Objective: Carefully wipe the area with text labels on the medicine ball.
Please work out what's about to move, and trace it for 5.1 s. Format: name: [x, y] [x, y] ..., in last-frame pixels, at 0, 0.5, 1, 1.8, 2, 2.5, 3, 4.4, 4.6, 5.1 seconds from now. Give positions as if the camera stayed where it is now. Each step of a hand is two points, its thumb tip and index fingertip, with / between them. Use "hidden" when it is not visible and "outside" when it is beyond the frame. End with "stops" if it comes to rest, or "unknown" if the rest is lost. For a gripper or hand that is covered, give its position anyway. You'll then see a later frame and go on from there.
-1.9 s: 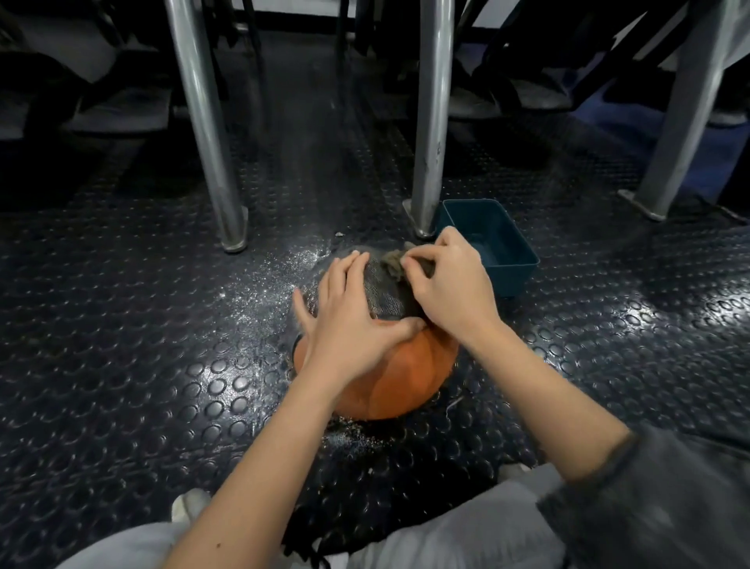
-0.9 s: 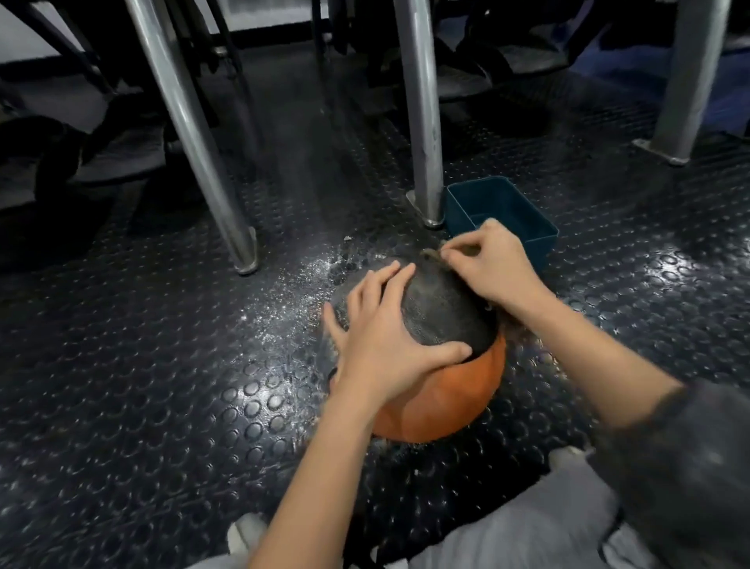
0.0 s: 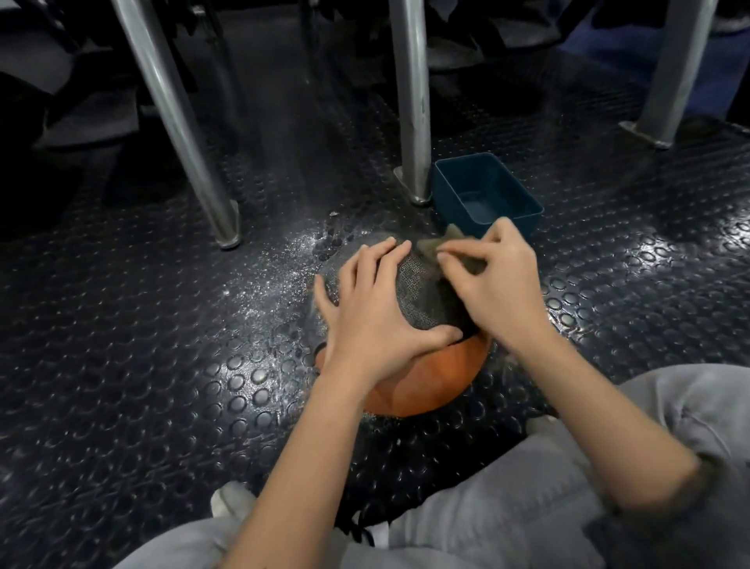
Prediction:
orange and black medicine ball: [403, 326] [404, 328] [410, 325] [399, 340] [393, 340] [394, 340] [394, 340] [389, 341] [376, 347] [372, 339]
olive-brown cleaning rag: [445, 252] [455, 258] [439, 257] [477, 311] [449, 308] [445, 303] [442, 304] [426, 274] [381, 337] [366, 319]
left hand: [465, 328]/[412, 237] [470, 334]/[414, 238] [465, 332]/[412, 235] [390, 277]/[398, 241] [384, 256]/[387, 244] [393, 259]/[392, 245] [392, 255]/[393, 245] [376, 256]/[378, 252] [340, 253]/[363, 258] [319, 244]/[319, 238]
right hand: [438, 247]/[437, 236] [445, 256]/[440, 244] [429, 257]/[421, 252] [465, 325]/[464, 304] [439, 328]/[433, 310] [436, 308]/[432, 298] [434, 312]/[428, 305] [403, 265]/[406, 251] [369, 303]/[356, 264] [374, 325]/[388, 238]

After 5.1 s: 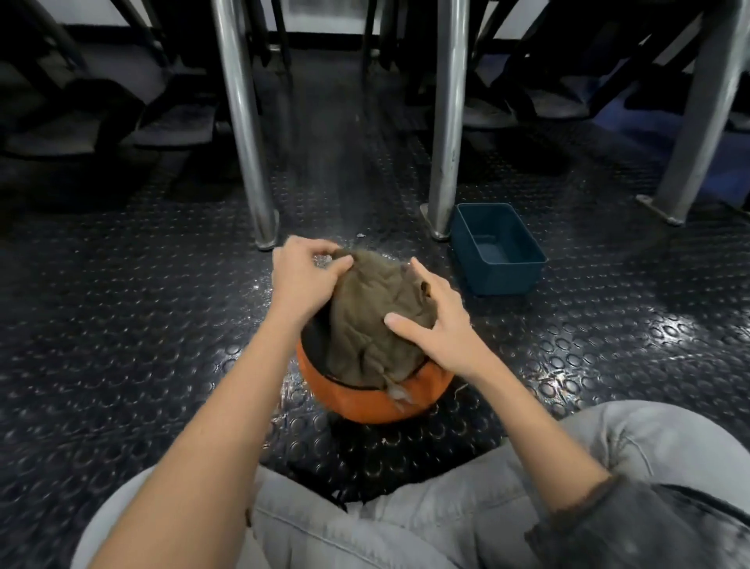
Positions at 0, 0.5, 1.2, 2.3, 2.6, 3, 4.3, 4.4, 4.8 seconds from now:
orange and black medicine ball: [376, 336] [374, 340] [381, 337] [398, 346] [399, 347] [399, 350] stops
olive-brown cleaning rag: [374, 319] [374, 331] [353, 319] [368, 366] [363, 321] [364, 325] [365, 325] [368, 356] [365, 324]
left hand: [346, 253]/[347, 249] [372, 295]/[376, 274] [368, 264]/[370, 252] [356, 350]/[392, 338] [364, 287]/[400, 275] [362, 293]/[395, 284] [370, 290]/[402, 279] [361, 337]/[398, 320] [370, 287]/[400, 273]
right hand: [379, 320]/[403, 256] [414, 293]/[400, 264] [410, 271]/[400, 252] [418, 264]/[407, 259] [419, 266]/[408, 258] [416, 269]/[405, 261] [405, 273]/[392, 263] [402, 269]/[391, 261] [404, 276]/[391, 265]

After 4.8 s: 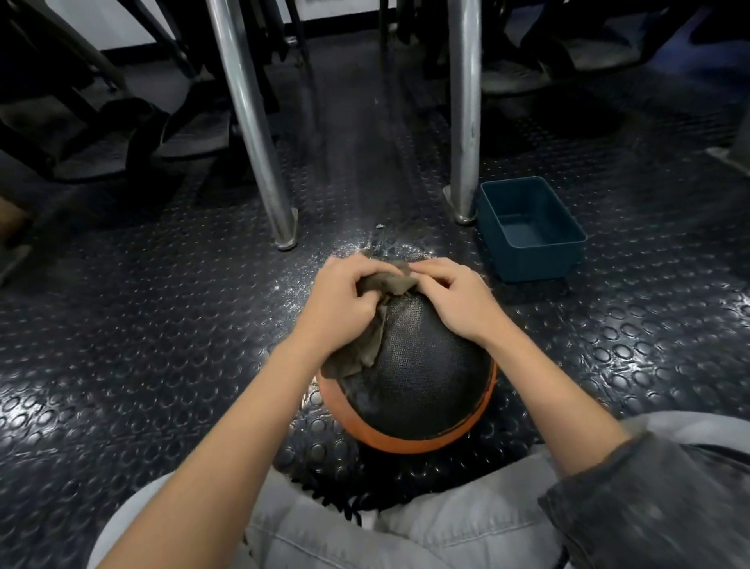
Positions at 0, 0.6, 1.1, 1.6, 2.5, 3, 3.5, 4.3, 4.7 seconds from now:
orange and black medicine ball: [407, 358] [394, 355] [397, 359] [393, 361] [384, 365] [381, 363] [380, 368] [380, 368] [374, 376]
olive-brown cleaning rag: [367, 328] [368, 361] [373, 375] [369, 369] [332, 352] [324, 347] [311, 352] [344, 379] [308, 350]
left hand: [370, 289]/[402, 272] [391, 328]/[392, 311] [392, 327]/[391, 321] [399, 310]/[400, 308] [348, 288]/[349, 284] [349, 281]/[350, 279] [336, 287]/[336, 286] [373, 313]/[374, 311] [337, 283]/[340, 282]
right hand: [409, 274]/[395, 262] [416, 265]/[414, 258] [417, 272]/[414, 259] [417, 273]/[410, 261] [400, 278]/[397, 266] [397, 276]/[396, 266] [393, 284]/[391, 272] [384, 279]/[380, 271] [374, 294]/[368, 278]

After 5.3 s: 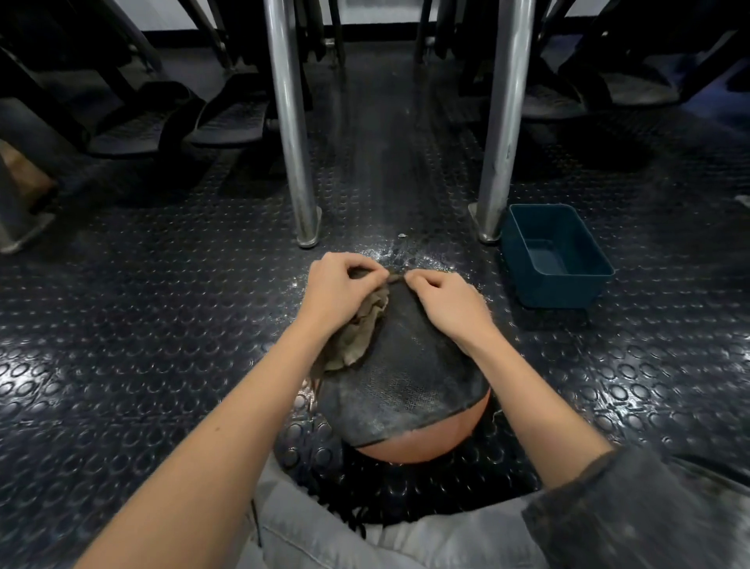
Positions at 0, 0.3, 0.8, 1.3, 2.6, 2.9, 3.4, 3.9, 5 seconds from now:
orange and black medicine ball: [402, 370] [410, 372] [405, 380] [402, 383] [411, 374] [403, 356] [405, 346] [401, 349] [407, 339]
olive-brown cleaning rag: [356, 331] [384, 393] [366, 386] [348, 371] [368, 359] [369, 373] [370, 343] [368, 326] [451, 334]
left hand: [388, 269]/[387, 269] [417, 328]/[418, 328] [397, 317]/[394, 316] [375, 306]/[377, 304] [388, 294]/[392, 290] [376, 307]/[380, 306] [377, 275]/[382, 273] [370, 260]/[371, 261] [377, 256]/[385, 254]
right hand: [408, 269]/[401, 268] [425, 272]/[413, 273] [403, 278]/[395, 278] [396, 282]/[389, 281] [400, 277]/[395, 279] [396, 246]/[392, 255] [394, 253]/[379, 251] [390, 259]/[376, 256] [451, 297]/[432, 261]

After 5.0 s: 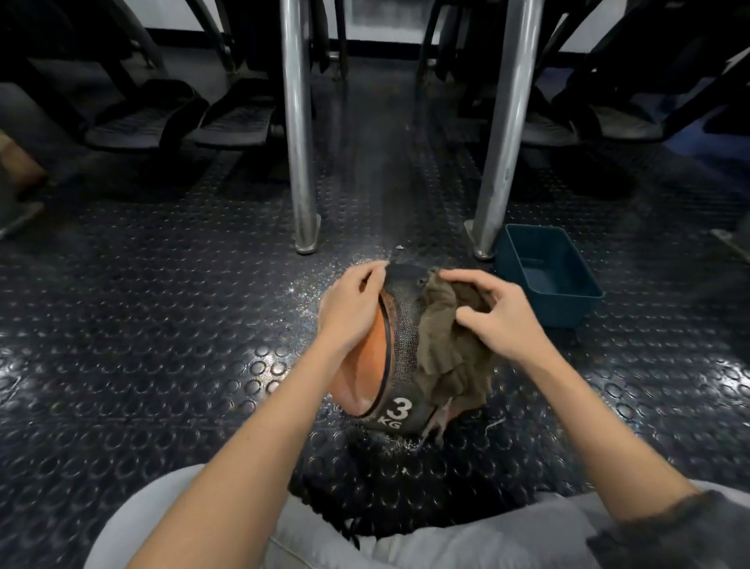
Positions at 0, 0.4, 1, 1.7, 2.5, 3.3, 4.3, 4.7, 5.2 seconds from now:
orange and black medicine ball: [408, 350] [404, 351] [402, 350] [406, 355] [406, 364] [402, 364] [407, 368] stops
olive-brown cleaning rag: [454, 346] [435, 313] [410, 370] [418, 345] [413, 324] [415, 327] [426, 347] [432, 325] [427, 338]
left hand: [383, 267]/[389, 264] [375, 271]/[382, 263] [391, 275]/[397, 268] [388, 277]/[399, 269] [383, 284]/[398, 278] [386, 291]/[400, 282] [415, 395]/[382, 279] [415, 398]/[384, 284] [410, 400]/[388, 288]
right hand: [454, 311]/[438, 274] [417, 316]/[429, 290] [408, 374]/[396, 350] [412, 341]/[400, 328] [407, 319]/[397, 316] [407, 323]/[400, 317] [420, 343]/[403, 331] [419, 305]/[407, 299] [415, 328]/[402, 319]

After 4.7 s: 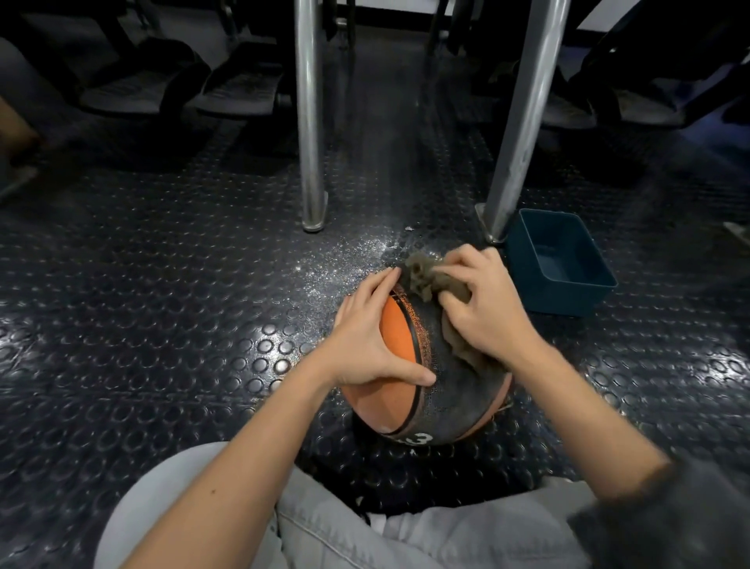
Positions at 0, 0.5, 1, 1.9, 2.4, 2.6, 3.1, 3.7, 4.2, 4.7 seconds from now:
orange and black medicine ball: [424, 354] [426, 356] [425, 355] [426, 348] [429, 342] [429, 342] [428, 336] stops
olive-brown cleaning rag: [451, 307] [447, 321] [443, 331] [492, 308] [469, 357] [505, 343] [488, 332] [456, 344] [464, 339] [456, 335]
left hand: [437, 381]/[402, 264] [431, 383]/[407, 268] [428, 379]/[404, 265] [439, 363]/[402, 261] [442, 352]/[428, 271] [455, 354]/[436, 271] [445, 342]/[421, 266] [446, 342]/[426, 267] stops
right hand: [440, 287]/[426, 280] [436, 310]/[421, 300] [437, 324]/[420, 315] [483, 268]/[476, 277] [469, 342]/[455, 321] [509, 320]/[498, 319] [487, 327]/[474, 316] [457, 335]/[445, 318] [468, 326]/[456, 312] [455, 326]/[447, 309]

